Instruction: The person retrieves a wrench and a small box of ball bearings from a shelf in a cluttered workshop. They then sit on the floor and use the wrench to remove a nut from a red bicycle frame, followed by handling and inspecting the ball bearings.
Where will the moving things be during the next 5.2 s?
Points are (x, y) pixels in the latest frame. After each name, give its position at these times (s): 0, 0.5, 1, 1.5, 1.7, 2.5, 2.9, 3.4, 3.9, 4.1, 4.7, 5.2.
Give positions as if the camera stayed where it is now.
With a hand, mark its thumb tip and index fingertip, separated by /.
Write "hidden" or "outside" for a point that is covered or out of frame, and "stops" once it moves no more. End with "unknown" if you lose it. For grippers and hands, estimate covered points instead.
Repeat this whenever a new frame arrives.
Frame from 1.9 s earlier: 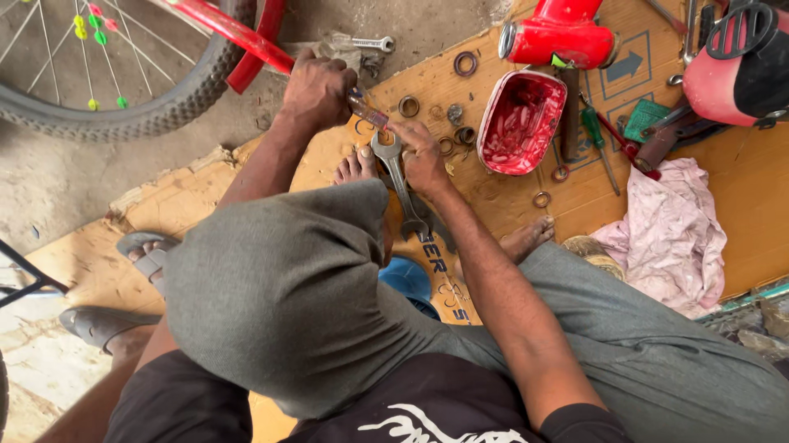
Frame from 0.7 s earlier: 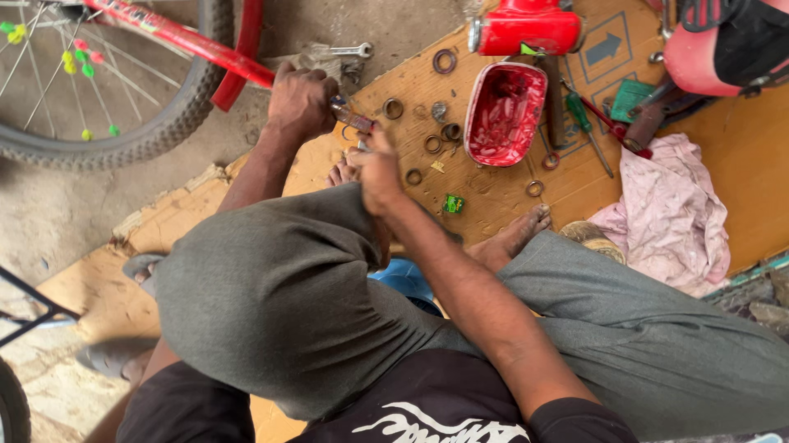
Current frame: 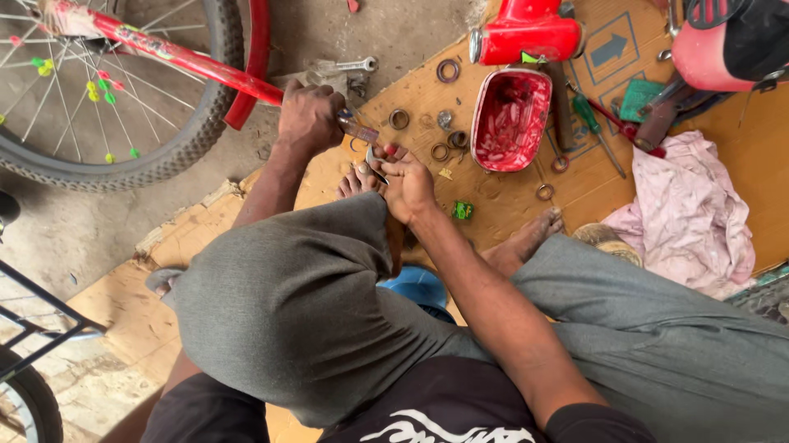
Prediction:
large silver open-end wrench: (383, 178) (381, 182) (435, 218) stops
small green cardboard box: (462, 210) (462, 210) (462, 210) (462, 210) (462, 210) (518, 235) (517, 189) (521, 200) (542, 220) (535, 219) (611, 252) (583, 201)
left hand: (331, 117)/(334, 110) (333, 115)/(336, 109) (336, 129)/(344, 103) (383, 180)/(387, 146) (436, 223)/(443, 200) (505, 241)/(509, 219) (509, 208)/(508, 153) (514, 220)/(529, 168) (526, 243)/(550, 186) (533, 237)/(545, 183) (571, 250)/(611, 215) (557, 203)/(579, 161)
right hand: (380, 162)/(384, 144) (359, 165)/(361, 141) (718, 213)/(729, 158) (638, 250)/(671, 225) (627, 256)/(658, 233) (647, 242)/(676, 213) (657, 207)/(686, 170) (682, 202)/(706, 167) (705, 202)/(725, 169) (714, 202)/(734, 169) (703, 252)/(723, 193) (554, 108)/(586, 83)

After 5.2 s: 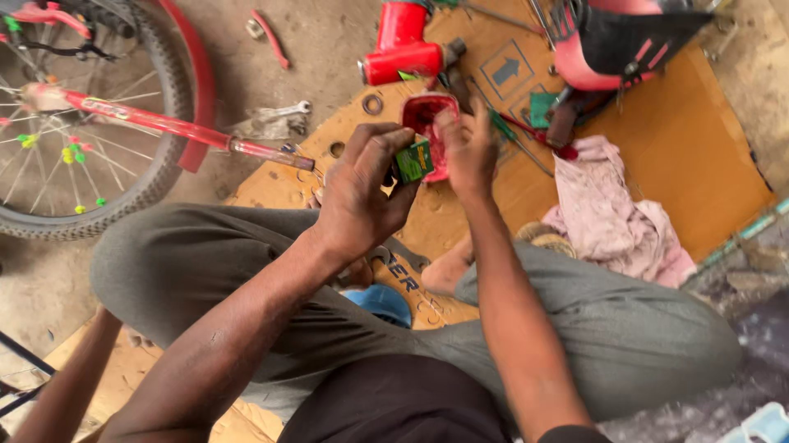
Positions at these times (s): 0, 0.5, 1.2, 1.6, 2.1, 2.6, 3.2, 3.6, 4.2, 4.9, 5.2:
small green cardboard box: (413, 161) (415, 155) (435, 167) (423, 153) (426, 166) (417, 146) (412, 147) (414, 147) (476, 159) (452, 165) (495, 143)
plastic tub of red grease: (430, 129) (439, 125) (687, 216) stops
left hand: (417, 175)/(411, 133) (430, 170)/(417, 119) (424, 173)/(431, 148) (416, 175)/(412, 151) (420, 176)/(418, 162) (418, 167)/(406, 131) (401, 167)/(395, 140) (402, 166)/(396, 159) (403, 116)/(438, 137) (408, 112)/(443, 129) (416, 122)/(446, 137)
right hand: (442, 114)/(471, 93) (417, 153)/(452, 108) (456, 147)/(479, 115) (441, 154)/(456, 125) (449, 138)/(451, 109) (427, 153)/(434, 121) (424, 149)/(420, 125) (431, 145)/(428, 127) (456, 181)/(511, 154) (435, 163)/(458, 142) (483, 150)/(505, 128)

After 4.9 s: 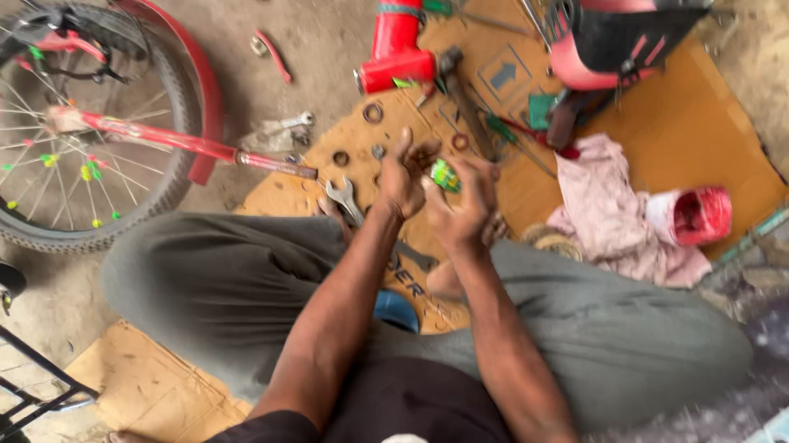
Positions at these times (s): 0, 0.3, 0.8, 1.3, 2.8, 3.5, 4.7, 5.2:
small green cardboard box: (445, 176) (490, 154) (468, 240) stops
clear packet of ball bearings: (420, 159) (423, 167) (456, 171) (426, 192) (404, 169) (409, 174) (391, 189) (441, 214)
red-handled screwdriver: (541, 137) (541, 137) (541, 137) (541, 137) (533, 139) (542, 116) (483, 230) (598, 193)
left hand: (404, 128)/(438, 143) (412, 138)/(442, 151) (446, 160)/(453, 155) (425, 202)/(428, 185) (398, 151)/(402, 169) (405, 173)/(415, 166) (391, 190)/(404, 183) (435, 203)/(450, 185)
right hand: (427, 173)/(446, 152) (474, 161)/(494, 139) (446, 177)/(449, 155) (444, 178)/(451, 160) (523, 134)/(523, 125) (543, 109)/(537, 101) (433, 203)/(430, 192) (572, 148)/(583, 137)

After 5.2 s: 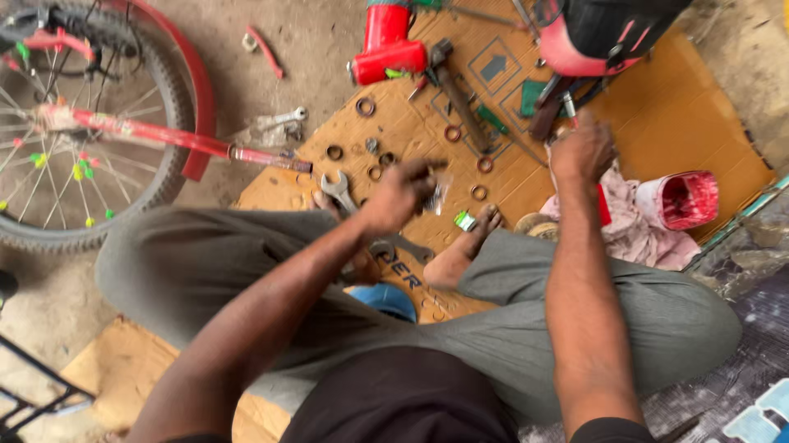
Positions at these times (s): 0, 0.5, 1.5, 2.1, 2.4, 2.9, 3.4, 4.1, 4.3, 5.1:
clear packet of ball bearings: (435, 194) (410, 217) (441, 184) (430, 190) (419, 169) (520, 131) (537, 138) (510, 146) (508, 146) (465, 135)
red-handled screwdriver: (589, 170) (551, 162) stops
greased metal bearing cup ring: (485, 164) (485, 164) (485, 164) (485, 164) (485, 164) (485, 164) (485, 164) hidden hidden (372, 171)
left hand: (429, 183)/(443, 165) (419, 149)/(446, 194) (440, 184)/(439, 181) (432, 196)/(436, 156) (430, 178)/(432, 119) (418, 152)/(413, 142) (463, 180)/(468, 169) (477, 183)/(476, 171) (465, 185)/(465, 172) (380, 179)/(379, 161)
right hand: (563, 126)/(574, 115) (429, 207)/(421, 195) (468, 155)/(463, 152) (447, 184)/(449, 164) (422, 164)/(425, 155) (530, 126)/(524, 115) (543, 137)/(543, 128) (522, 144)/(516, 135) (520, 146)/(512, 136) (488, 126)/(466, 122)

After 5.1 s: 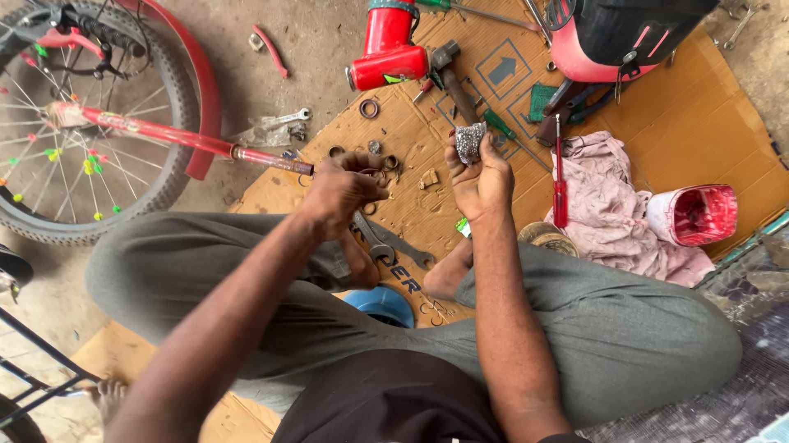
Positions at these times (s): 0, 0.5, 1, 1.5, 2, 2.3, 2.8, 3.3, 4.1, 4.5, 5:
clear packet of ball bearings: (469, 143) (466, 147) (452, 146) (450, 153) (438, 161) (436, 164) (423, 162) (416, 175) (409, 174) (412, 177) (409, 181)
greased metal bearing cup ring: (370, 177) (391, 166) (396, 162) (395, 161) (399, 161) (398, 161) (400, 163) (402, 162) hidden hidden hidden
left hand: (379, 184)/(380, 166) (385, 149)/(406, 161) (393, 146)/(400, 160) (395, 149)/(403, 161) (397, 147)/(404, 160) (398, 148)/(405, 162) (400, 150)/(406, 164) (401, 150)/(407, 165) (395, 147)/(401, 159) stops
right hand: (492, 134)/(470, 129) (476, 139)/(471, 133) (460, 145)/(456, 139) (464, 144)/(455, 146) (458, 155)/(448, 155) (452, 162)/(448, 153) (442, 157)/(440, 156) (435, 173)/(432, 169) (434, 165)/(426, 166) (430, 165)/(423, 167) (423, 165)/(410, 172)

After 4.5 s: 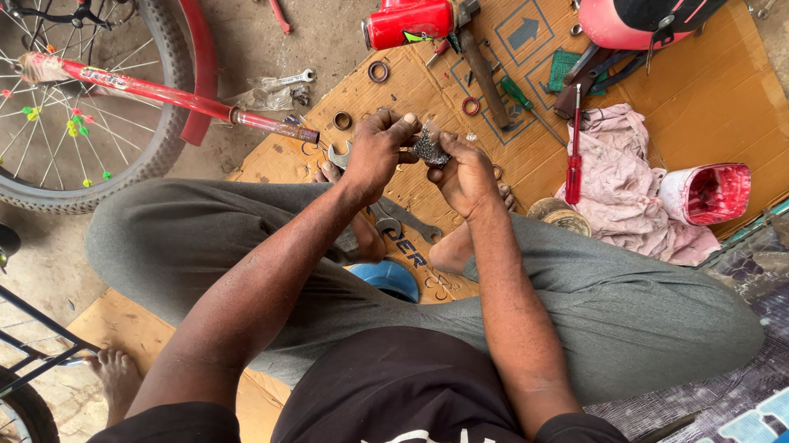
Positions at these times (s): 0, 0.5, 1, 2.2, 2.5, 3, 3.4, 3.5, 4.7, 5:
clear packet of ball bearings: (429, 146) (426, 151) (443, 145) (494, 125) stops
handful of loose steel ball bearings: hidden hidden hidden hidden (533, 107) (454, 155) (452, 130) (453, 128) (456, 137) (447, 137)
left hand: (412, 114)/(413, 128) (413, 115)/(413, 130) (409, 104)/(413, 119) (422, 104)/(429, 122) (426, 101)/(424, 115) (425, 122)/(437, 143) (435, 114)/(438, 131) (437, 113)/(439, 127) stops
right hand: (446, 134)/(438, 136) (439, 134)/(424, 141) (451, 137)/(443, 139) (502, 118)/(507, 113) (545, 88)/(537, 88) (481, 133)/(464, 120) (498, 124)/(456, 102) (496, 122)/(454, 99) (478, 116)/(466, 105) (493, 123)/(450, 102)

